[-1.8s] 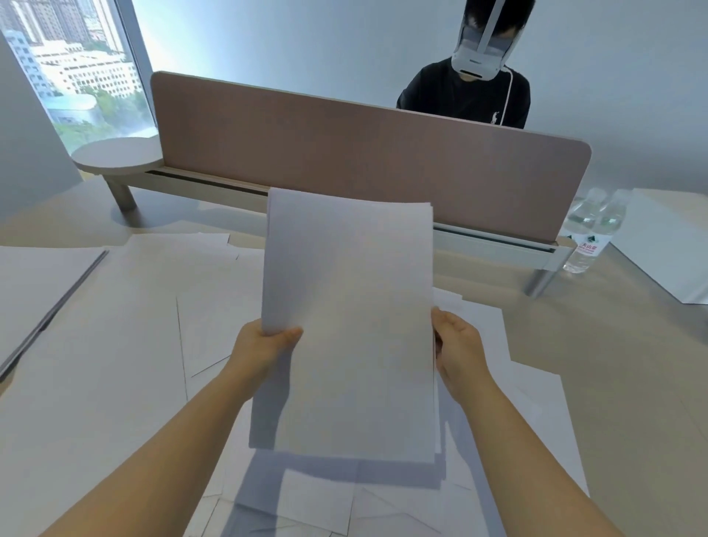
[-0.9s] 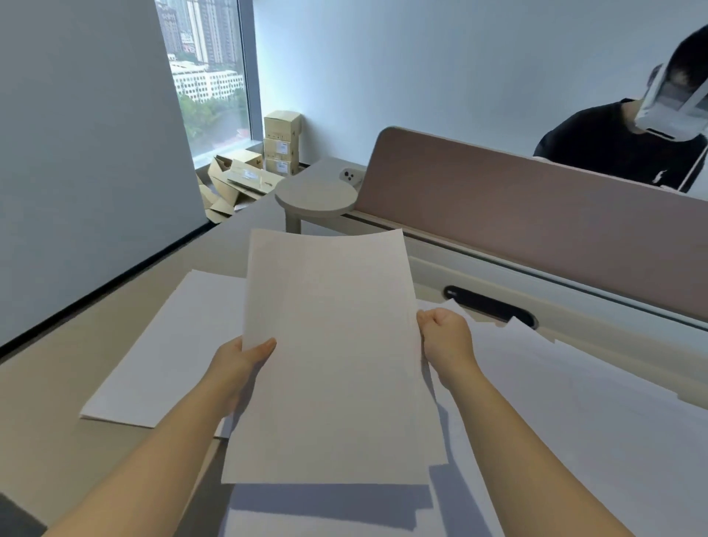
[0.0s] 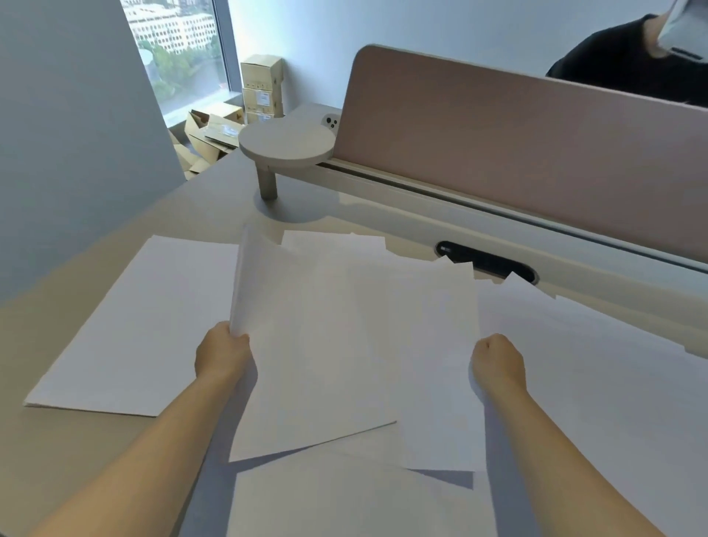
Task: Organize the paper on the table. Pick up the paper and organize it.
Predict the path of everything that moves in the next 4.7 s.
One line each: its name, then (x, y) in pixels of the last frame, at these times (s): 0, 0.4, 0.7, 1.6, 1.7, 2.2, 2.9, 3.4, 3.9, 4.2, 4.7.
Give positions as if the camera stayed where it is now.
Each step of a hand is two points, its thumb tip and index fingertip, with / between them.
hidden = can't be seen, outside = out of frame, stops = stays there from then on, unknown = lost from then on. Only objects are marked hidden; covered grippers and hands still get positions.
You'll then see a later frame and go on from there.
bunch of white paper sheets: (356, 349) (356, 346) (311, 369) (324, 345) (327, 331) (332, 266) (194, 317) (188, 328) (177, 318) stops
left hand: (237, 334)/(238, 336) (300, 333)/(296, 282) (281, 314)/(302, 342) (261, 332)/(269, 321) (261, 319)/(265, 305) (288, 288)/(268, 266) (113, 321)/(124, 315) (111, 332)/(113, 316) (213, 322)/(201, 299) (281, 385)/(252, 364) (278, 391)/(255, 346)
right hand: (486, 350)/(471, 356) (415, 298)/(426, 299) (327, 330)/(327, 337) (377, 329)/(391, 312) (371, 323)/(374, 302) (379, 291)/(381, 271) (266, 308)/(254, 297) (251, 329)/(250, 316) (353, 337)/(370, 322) (435, 366)/(466, 352) (488, 367)/(487, 353)

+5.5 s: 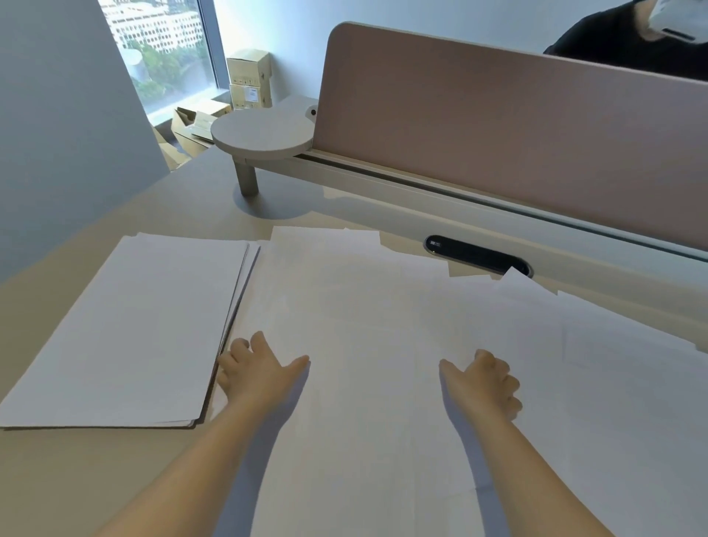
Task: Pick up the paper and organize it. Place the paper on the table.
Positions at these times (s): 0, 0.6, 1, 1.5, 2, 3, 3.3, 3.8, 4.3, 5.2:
bunch of white paper sheets: (360, 365) (382, 367) (382, 367) (356, 384) (356, 373) (404, 248) (404, 139) (377, 219) (373, 224) (363, 245)
left hand: (303, 349)/(254, 331) (332, 343)/(292, 324) (312, 351)/(269, 335) (288, 359)/(265, 358) (304, 359)/(288, 353) (325, 237)/(328, 220) (319, 192)/(321, 155) (321, 245)/(319, 212) (326, 210)/(320, 177) (319, 236)/(317, 207)
right hand: (447, 359)/(480, 350) (457, 359)/(491, 350) (493, 376)/(521, 373) (417, 389)/(424, 377) (411, 365)/(420, 354) (471, 284)/(476, 255) (466, 226)/(481, 208) (441, 266)/(458, 238) (444, 232)/(448, 203) (461, 184)/(488, 130)

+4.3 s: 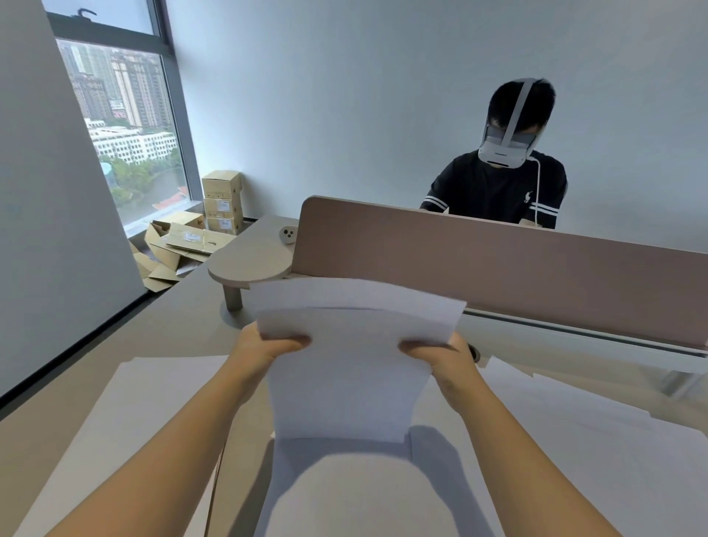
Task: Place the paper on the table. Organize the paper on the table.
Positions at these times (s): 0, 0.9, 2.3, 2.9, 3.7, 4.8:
bunch of white paper sheets: (350, 360) (345, 373) (193, 440) (179, 454) (160, 430) (160, 430)
bunch of white paper sheets: hidden hidden hidden hidden (351, 490) (356, 515)
left hand: (316, 345)/(308, 317) (311, 361)/(305, 335) (91, 448)/(104, 441) (95, 446)/(74, 435) (298, 490)/(270, 469) outside/(271, 532)
right hand: (397, 347)/(397, 327) (403, 316)/(414, 281) (249, 434)/(244, 429) (219, 430)/(227, 418) (471, 482)/(494, 467) (422, 476)/(447, 463)

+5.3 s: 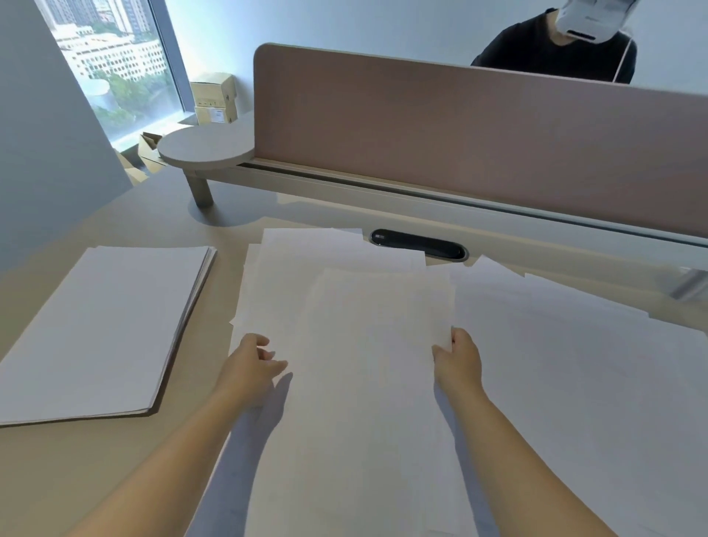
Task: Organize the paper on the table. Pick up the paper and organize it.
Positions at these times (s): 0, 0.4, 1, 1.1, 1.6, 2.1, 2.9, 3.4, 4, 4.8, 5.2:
bunch of white paper sheets: (365, 382) (404, 384) (424, 388) (424, 391) (429, 378) (424, 369) (465, 413) (496, 418) (512, 416) (395, 348) (369, 319)
left hand: (285, 359)/(267, 341) (325, 344)/(293, 333) (346, 344)/(336, 350) (355, 345)/(342, 340) (374, 324)/(354, 324) (384, 308)/(353, 284) (386, 352)/(359, 335) (440, 352)/(410, 324) (466, 377)/(470, 373) (344, 321)/(355, 312) (312, 294)/(319, 291)
right hand: (438, 348)/(441, 326) (501, 363)/(534, 368) (514, 372)/(544, 367) (499, 365)/(513, 355) (500, 348)/(519, 335) (492, 333)/(507, 321) (578, 417)/(615, 418) (571, 387)/(592, 374) (580, 412)/(570, 378) (466, 314)/(478, 320) (438, 296)/(432, 292)

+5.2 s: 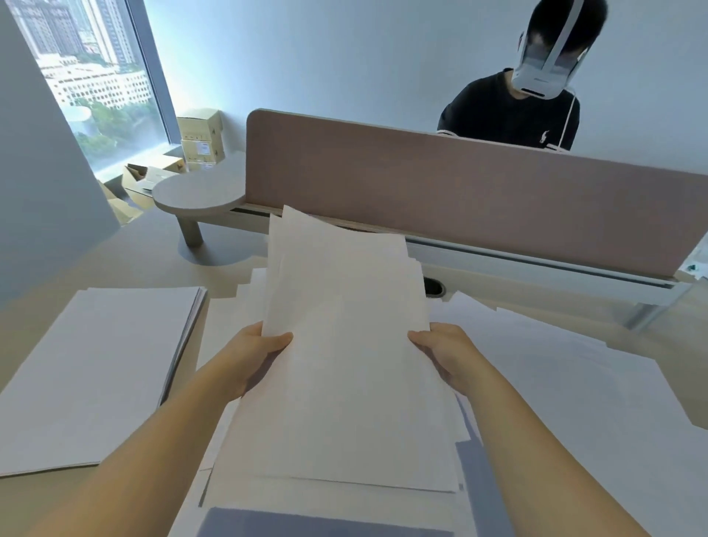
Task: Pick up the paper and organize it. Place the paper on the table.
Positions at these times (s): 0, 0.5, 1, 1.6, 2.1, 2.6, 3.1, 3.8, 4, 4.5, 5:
bunch of white paper sheets: (345, 360) (295, 408) (305, 403) (314, 415) (327, 338) (304, 266) (310, 292) (315, 275) (311, 308) (313, 287) (316, 291)
left hand: (291, 339)/(299, 335) (238, 379)/(205, 370) (245, 379)/(224, 363) (243, 407)/(233, 404) (262, 327)/(263, 307) (248, 267)/(243, 243) (264, 279)/(252, 247) (270, 267)/(259, 239) (262, 291)/(252, 261) (259, 243)/(257, 230) (269, 306)/(269, 284)
right hand: (408, 335)/(403, 331) (385, 385)/(404, 377) (389, 378)/(417, 365) (381, 408)/(373, 403) (393, 340)/(387, 322) (371, 281)/(380, 261) (368, 288)/(375, 267) (368, 266)/(377, 245) (364, 290)/(369, 266) (371, 254)/(375, 245) (354, 309)/(362, 292)

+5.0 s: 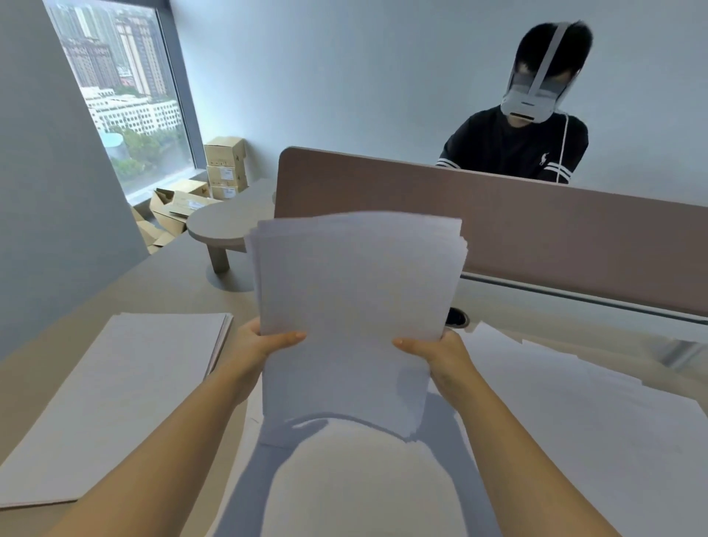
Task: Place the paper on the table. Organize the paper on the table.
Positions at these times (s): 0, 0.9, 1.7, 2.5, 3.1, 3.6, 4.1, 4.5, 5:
bunch of white paper sheets: (352, 323) (350, 326) (360, 329) (167, 384) (140, 392) stops
few white paper sheets: hidden hidden hidden hidden hidden hidden (413, 448) (407, 445) (455, 442)
left hand: (306, 337)/(305, 315) (314, 295)/(307, 264) (315, 368)/(313, 343) (79, 391)/(105, 377) (105, 386)/(108, 369) (286, 406)/(275, 394) (366, 433)/(324, 416) (340, 438)/(342, 450) (391, 438)/(371, 411)
right hand: (388, 341)/(396, 325) (390, 292)/(398, 274) (394, 373)/(398, 358) (241, 376)/(227, 374) (235, 376)/(242, 367) (417, 406)/(427, 391) (468, 438)/(488, 414) (469, 445)/(470, 444) (515, 429)/(524, 414)

